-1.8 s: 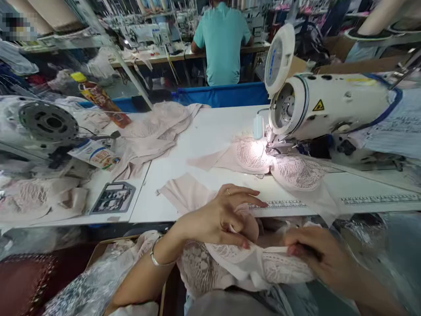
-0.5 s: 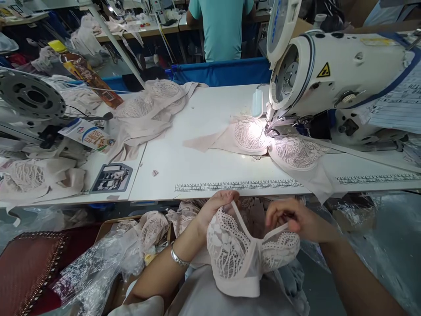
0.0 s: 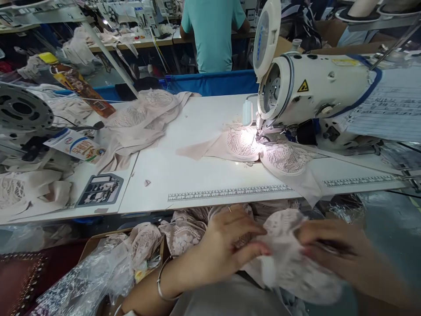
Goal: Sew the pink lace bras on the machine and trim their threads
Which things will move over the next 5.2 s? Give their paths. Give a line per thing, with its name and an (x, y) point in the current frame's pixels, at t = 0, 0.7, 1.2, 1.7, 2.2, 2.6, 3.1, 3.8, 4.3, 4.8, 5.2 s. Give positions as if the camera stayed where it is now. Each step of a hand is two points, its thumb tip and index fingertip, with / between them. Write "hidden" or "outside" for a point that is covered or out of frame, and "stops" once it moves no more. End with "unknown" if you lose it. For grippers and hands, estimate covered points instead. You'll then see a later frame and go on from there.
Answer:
pink lace bra: (289, 259) (254, 240) (249, 240) (249, 237) (279, 250) (272, 246) (279, 247) (279, 244) (282, 243) (282, 248) (280, 244)
black thread snips: (332, 247) (282, 236) (320, 231) (315, 220) (314, 225) (321, 225) (337, 222) (344, 219) (346, 217) (349, 213) (313, 210)
left hand: (265, 242)/(268, 234) (252, 222)/(246, 221) (237, 212)/(232, 212) (236, 209)/(231, 210) (276, 254)/(277, 228) (278, 223)/(271, 231) (284, 223)/(279, 232) (294, 215)/(274, 222) (289, 214)/(273, 221) (302, 213)/(295, 223) (307, 208)/(297, 215)
right hand: (291, 242)/(299, 256) (285, 222)/(271, 228) (294, 222)/(296, 230) (294, 211)/(293, 216) (292, 227)/(300, 238) (292, 224)/(296, 219) (307, 221)/(306, 230) (312, 213)/(323, 225) (314, 208)/(326, 221) (325, 201)/(320, 211) (315, 207)/(303, 220)

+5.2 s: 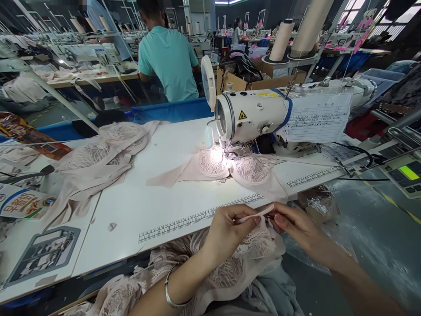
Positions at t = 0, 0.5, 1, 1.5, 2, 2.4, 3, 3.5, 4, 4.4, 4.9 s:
pink lace bra: (249, 259) (249, 260) (237, 255) (233, 260) (238, 259) (274, 265) (226, 246) (210, 208) stops
black thread snips: (273, 216) (262, 216) (281, 241) (301, 246) (297, 245) (381, 237) (265, 231) (259, 202) (253, 178) (249, 160) (244, 168)
left hand: (265, 217)/(263, 224) (263, 221)/(263, 228) (253, 205)/(250, 214) (248, 202)/(249, 210) (244, 201)/(247, 196) (219, 265)/(211, 271) (181, 253)/(191, 257) (221, 172)/(224, 177) (220, 176)/(222, 179) (222, 180)/(223, 181) (222, 173)/(225, 172)
right hand: (272, 213)/(269, 227) (263, 213)/(264, 218) (268, 241)/(269, 242) (278, 244)/(287, 252) (282, 248)/(297, 254) (349, 232)/(325, 234) (273, 235)/(274, 244) (277, 150)/(264, 143) (275, 147)/(269, 144) (248, 159)/(244, 156) (246, 164)/(230, 163)

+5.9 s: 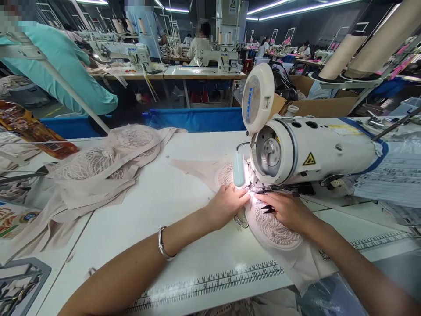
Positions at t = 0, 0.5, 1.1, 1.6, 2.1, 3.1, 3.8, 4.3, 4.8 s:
pink lace bra: (252, 205) (251, 202) (255, 205) (254, 214) (239, 215) (229, 195) (229, 193) (226, 191) (224, 187)
black thread snips: (268, 209) (267, 208) (270, 199) (268, 210) (263, 210) (271, 213) (272, 217) stops
left hand: (231, 200)/(243, 202) (229, 196)/(243, 200) (263, 225)/(250, 206) (242, 211)/(250, 199) (236, 193)/(242, 197) (247, 203)/(244, 207) (246, 203)/(244, 206) (245, 204)/(244, 207) (251, 209)/(247, 201)
right hand: (272, 205)/(255, 196) (271, 206)/(256, 197) (272, 201)/(265, 198) (278, 207)/(254, 196) (272, 206)/(253, 196) (276, 206)/(255, 203) stops

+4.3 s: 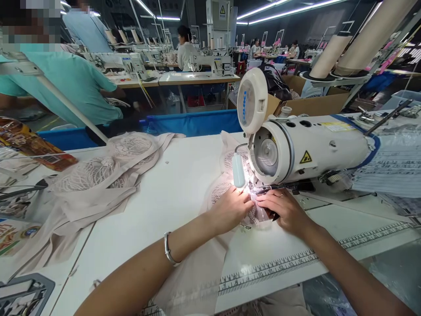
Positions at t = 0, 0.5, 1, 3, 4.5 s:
pink lace bra: (227, 193) (225, 189) (226, 187) (215, 176) (215, 176)
pink lace bra: (109, 169) (109, 169) (109, 169) (104, 174) (242, 260)
black thread snips: (274, 216) (275, 216) (279, 219) hidden (285, 253)
left hand: (247, 205)/(246, 208) (253, 210)/(248, 202) (249, 210)/(258, 205) (97, 187)/(96, 186) (246, 305)/(249, 284)
right hand: (273, 202)/(258, 206) (276, 203)/(258, 206) (269, 205)/(261, 211) (302, 178)/(301, 174) (268, 243)/(265, 254)

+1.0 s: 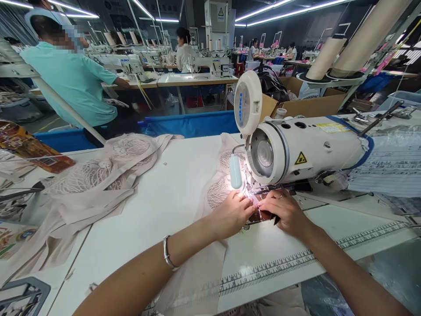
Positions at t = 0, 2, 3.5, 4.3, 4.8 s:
pink lace bra: (224, 188) (215, 173) stops
pink lace bra: (107, 171) (102, 175) (239, 259) (240, 265) (232, 269)
black thread snips: (276, 219) hidden (282, 254) (257, 258) (258, 262)
left hand: (247, 211)/(256, 206) (94, 189)/(93, 188) (242, 307)/(246, 285) (253, 275)/(233, 301) (217, 239)/(227, 243)
right hand: (267, 205)/(259, 212) (300, 178)/(299, 174) (265, 243)/(263, 254) (239, 260)/(252, 268) (239, 259)/(245, 264)

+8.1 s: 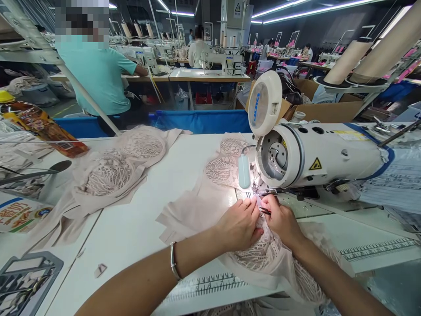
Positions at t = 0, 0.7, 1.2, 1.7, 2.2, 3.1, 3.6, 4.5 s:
pink lace bra: (278, 248) (279, 250) (278, 249) (279, 249) (279, 250) (273, 244) (267, 239) (264, 227)
black thread snips: (264, 211) (262, 216) (261, 214) (262, 215) (262, 214) (264, 210) (277, 220) (269, 214)
left hand: (264, 230)/(258, 210) (262, 229)/(259, 206) (262, 227)/(257, 202) (262, 227)/(257, 206) (262, 226)/(257, 202) (250, 221)/(255, 221) (260, 228)/(252, 221) (262, 226)/(254, 222)
right hand: (266, 206)/(261, 206) (267, 211)/(255, 199) (270, 212)/(254, 197) (269, 211)/(255, 197) (269, 210)/(256, 198) (271, 207)/(257, 200) (278, 217)/(269, 216) (278, 217)/(259, 199)

